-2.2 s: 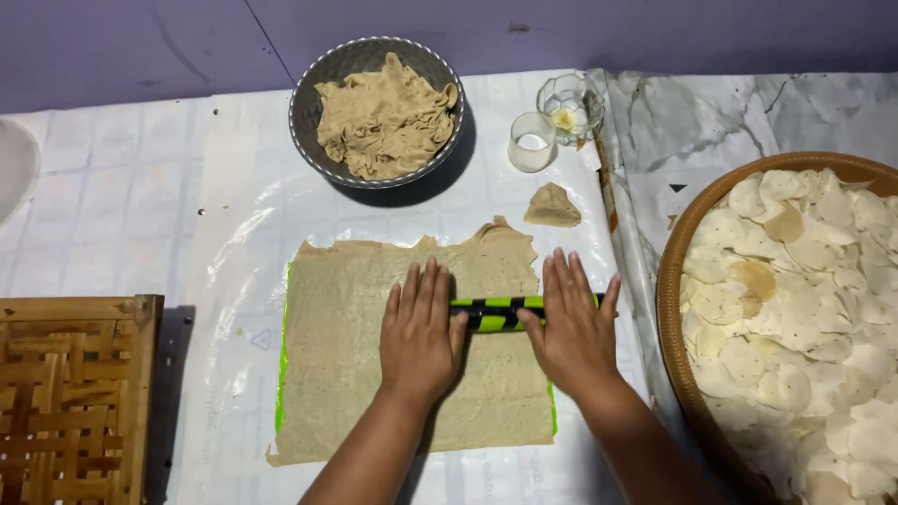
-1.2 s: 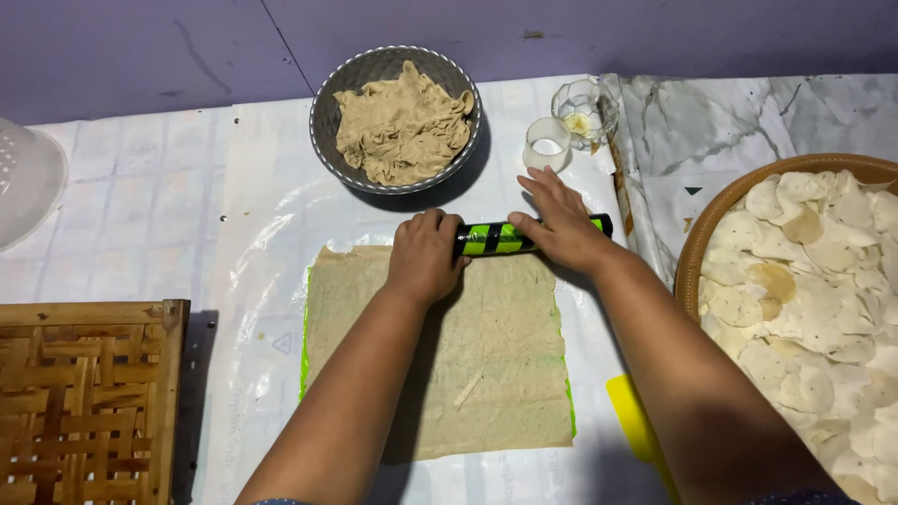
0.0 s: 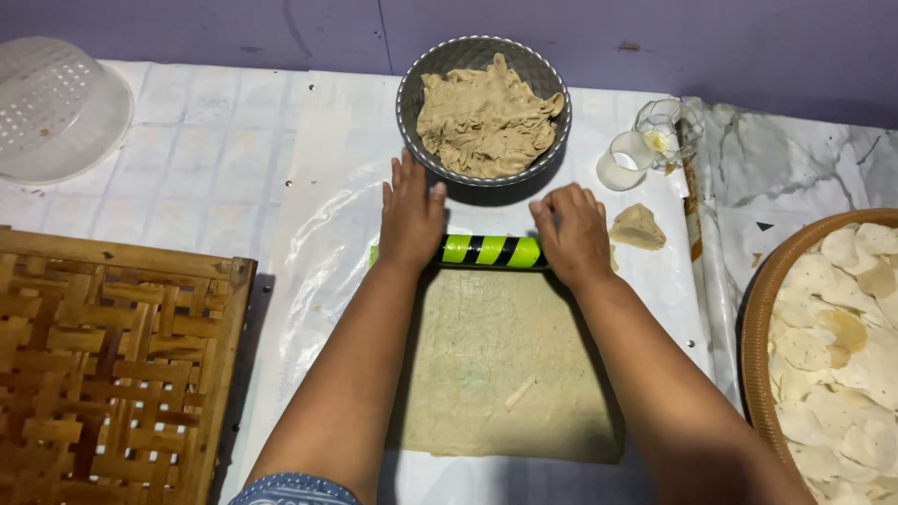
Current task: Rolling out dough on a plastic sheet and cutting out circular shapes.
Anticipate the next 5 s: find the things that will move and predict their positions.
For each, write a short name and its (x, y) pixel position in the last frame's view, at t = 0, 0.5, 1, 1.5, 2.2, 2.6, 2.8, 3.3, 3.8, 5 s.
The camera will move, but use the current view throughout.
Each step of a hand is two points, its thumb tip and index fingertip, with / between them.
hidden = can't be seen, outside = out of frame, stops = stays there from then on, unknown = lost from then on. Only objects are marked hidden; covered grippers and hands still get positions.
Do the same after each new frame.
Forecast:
green and black striped rolling pin: (480, 252) (478, 316) (463, 358) (442, 342) (506, 310) (692, 315) stops
small translucent plastic cup cutter: (624, 160) (624, 160) (624, 160) (624, 160) (624, 160) (624, 160) (624, 160) (535, 272) (381, 406) (364, 401)
left hand: (441, 184)/(420, 154) (305, 341)/(302, 306) (407, 327)/(394, 290) (394, 357)/(375, 310) (426, 305)/(374, 250) (437, 414)/(401, 363) (421, 422)/(388, 373) (352, 409)/(333, 359) (296, 396)/(285, 357) (323, 389)/(319, 347)
right hand: (530, 204)/(546, 212) (494, 341)/(494, 295) (474, 325)/(487, 285) (457, 368)/(463, 321) (510, 343)/(523, 297) (672, 325)/(719, 317) (656, 212)/(670, 167) (523, 296)/(531, 298) (405, 425)/(412, 417) (349, 414)/(371, 378)

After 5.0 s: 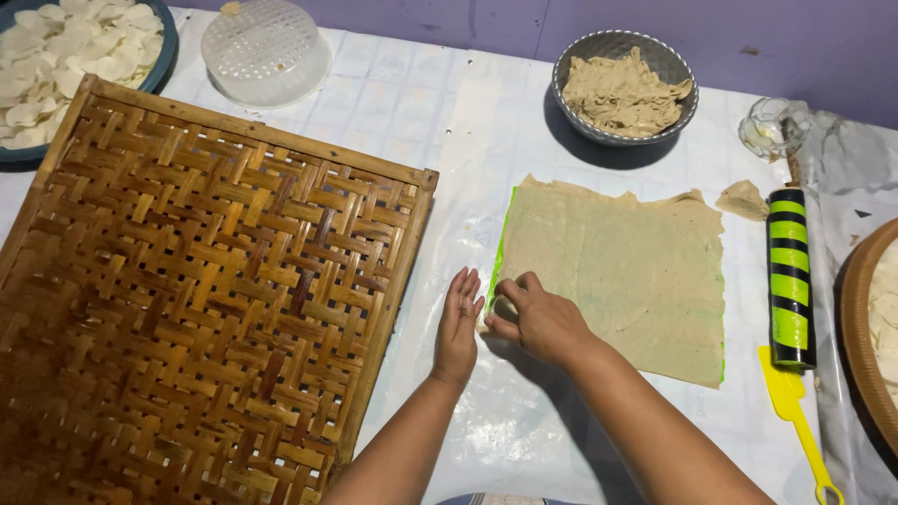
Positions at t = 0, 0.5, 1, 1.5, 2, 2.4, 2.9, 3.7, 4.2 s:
small translucent plastic cup cutter: (507, 309) (510, 308) (552, 296) (564, 323) (559, 321) (563, 322) (612, 334) (609, 336) (677, 340)
left hand: (466, 300)/(462, 267) (465, 300)/(473, 285) (461, 309)/(477, 292) stops
right hand: (490, 320)/(503, 300) (491, 321)/(502, 300) (542, 298)/(546, 271) (543, 336)/(547, 312) (535, 333)/(544, 317) (543, 326)/(548, 306) (590, 345)/(593, 316) (580, 339)/(587, 320) (656, 342)/(658, 315)

